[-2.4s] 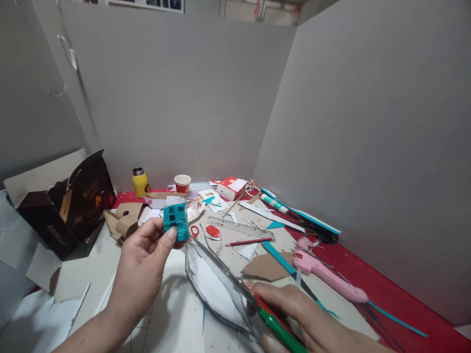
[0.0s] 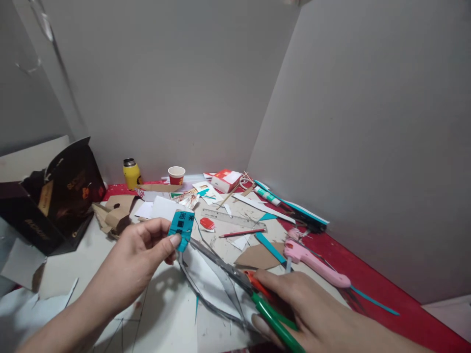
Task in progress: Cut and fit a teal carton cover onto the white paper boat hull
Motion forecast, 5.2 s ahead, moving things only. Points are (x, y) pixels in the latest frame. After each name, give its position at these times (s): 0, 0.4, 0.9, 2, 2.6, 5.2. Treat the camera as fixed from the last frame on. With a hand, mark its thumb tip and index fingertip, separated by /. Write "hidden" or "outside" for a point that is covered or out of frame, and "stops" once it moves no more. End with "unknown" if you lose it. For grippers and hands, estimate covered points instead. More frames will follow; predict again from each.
scissors with orange and green handles: (244, 281) (240, 290) (240, 292) (238, 288) (241, 285) (229, 280)
left hand: (184, 237)/(181, 249) (185, 242)/(182, 252) (187, 245)/(183, 243) (187, 240)/(181, 246) (187, 240)/(180, 243) (178, 227)/(168, 237)
right hand: (254, 312)/(258, 314) (250, 322)/(261, 331) (243, 320)/(249, 326) (245, 321)/(253, 324) (250, 304)/(249, 306) (235, 311)/(236, 308)

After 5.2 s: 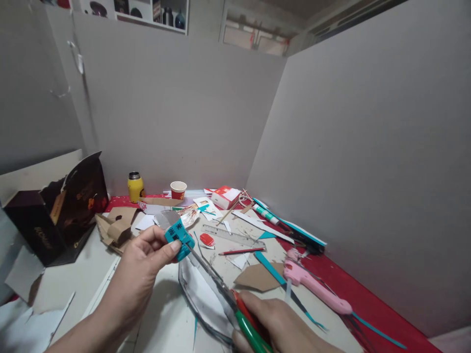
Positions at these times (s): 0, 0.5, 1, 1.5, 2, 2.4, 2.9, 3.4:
teal carton piece with ST lettering: (177, 237) (178, 239) (178, 241) (180, 242) (185, 247) (190, 254) (194, 237) (195, 240)
scissors with orange and green handles: (230, 297) (232, 292) (233, 291) (236, 294) (239, 300) (247, 300) (263, 314) hidden
left hand: (183, 239)/(173, 248) (186, 244)/(180, 246) (186, 245)/(184, 239) (191, 249)/(185, 246) (194, 253)/(185, 255) (193, 251)/(191, 259) (189, 249)/(192, 255) (190, 251)/(187, 252)
right hand: (235, 329)/(237, 328) (246, 319)/(243, 312) (245, 316)/(252, 320) (243, 330)/(253, 323) (245, 325)/(250, 325) (263, 325)/(270, 327) outside unknown

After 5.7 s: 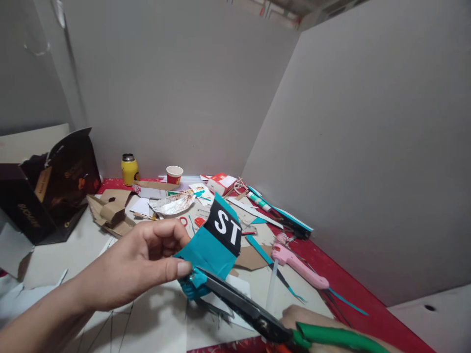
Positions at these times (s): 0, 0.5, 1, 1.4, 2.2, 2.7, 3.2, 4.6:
teal carton piece with ST lettering: (211, 247) (214, 253) (221, 282) (217, 313) (207, 306) (196, 227) (212, 246) (202, 260)
scissors with orange and green handles: hidden hidden (284, 345) outside outside outside stops
left hand: (195, 268)/(190, 263) (198, 276)/(193, 277) (192, 300)/(201, 310) (193, 329)/(199, 335) (195, 308)/(201, 314) (189, 242)/(188, 223) (202, 257)/(204, 240) (192, 263)/(193, 258)

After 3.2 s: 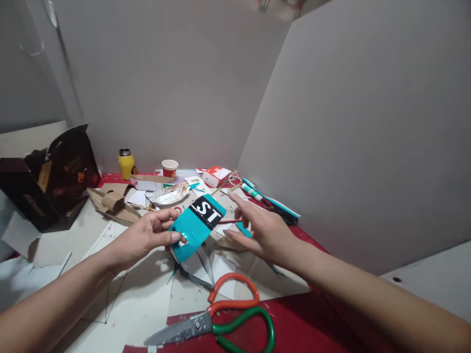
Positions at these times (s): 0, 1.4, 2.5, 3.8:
teal carton piece with ST lettering: (196, 226) (193, 243) (199, 237) (197, 242)
white paper boat hull: (195, 263) (195, 265) (201, 257) (202, 256)
left hand: (186, 234)/(190, 222) (182, 244)/(184, 240) (187, 239)/(190, 233) (188, 239)/(189, 245)
right hand: (232, 231)/(226, 201) (205, 249)/(210, 254) (207, 244)/(208, 250) (210, 248)/(214, 252)

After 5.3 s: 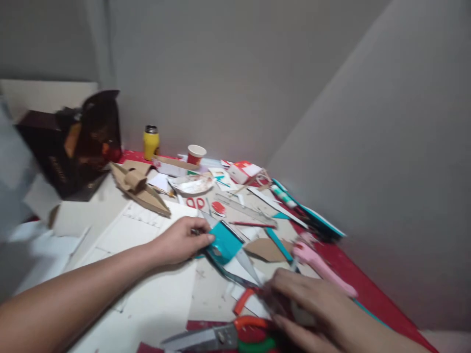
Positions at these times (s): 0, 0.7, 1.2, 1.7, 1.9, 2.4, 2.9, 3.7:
teal carton piece with ST lettering: (223, 242) (228, 239) (227, 219) (238, 213) (240, 212) (232, 213) (234, 218) (231, 219)
scissors with orange and green handles: (230, 336) (246, 344) (272, 324) (302, 301) (296, 292) (291, 283) (292, 286) (285, 289)
left hand: (218, 239)/(214, 246) (226, 233)/(215, 238) (224, 219)/(218, 223) (237, 220)/(229, 221) (239, 223)/(233, 223) (234, 227)/(229, 219) (234, 231)/(231, 223) (230, 232)/(225, 228)

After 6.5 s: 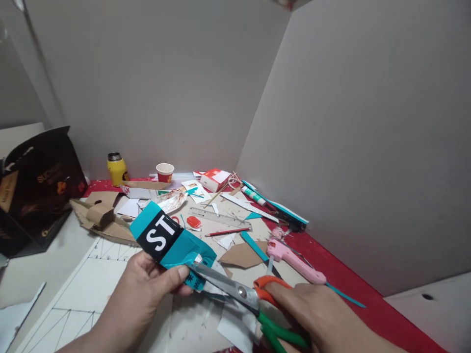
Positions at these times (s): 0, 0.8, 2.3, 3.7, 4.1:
teal carton piece with ST lettering: (171, 245) (160, 236) (135, 242) (138, 246) (138, 246)
scissors with orange and green handles: hidden (235, 294) (225, 286) (223, 294) (223, 292)
left hand: (193, 261)/(188, 260) (182, 252)/(178, 253) (169, 252)/(164, 243) (169, 248)/(165, 233) (167, 246)/(156, 223)

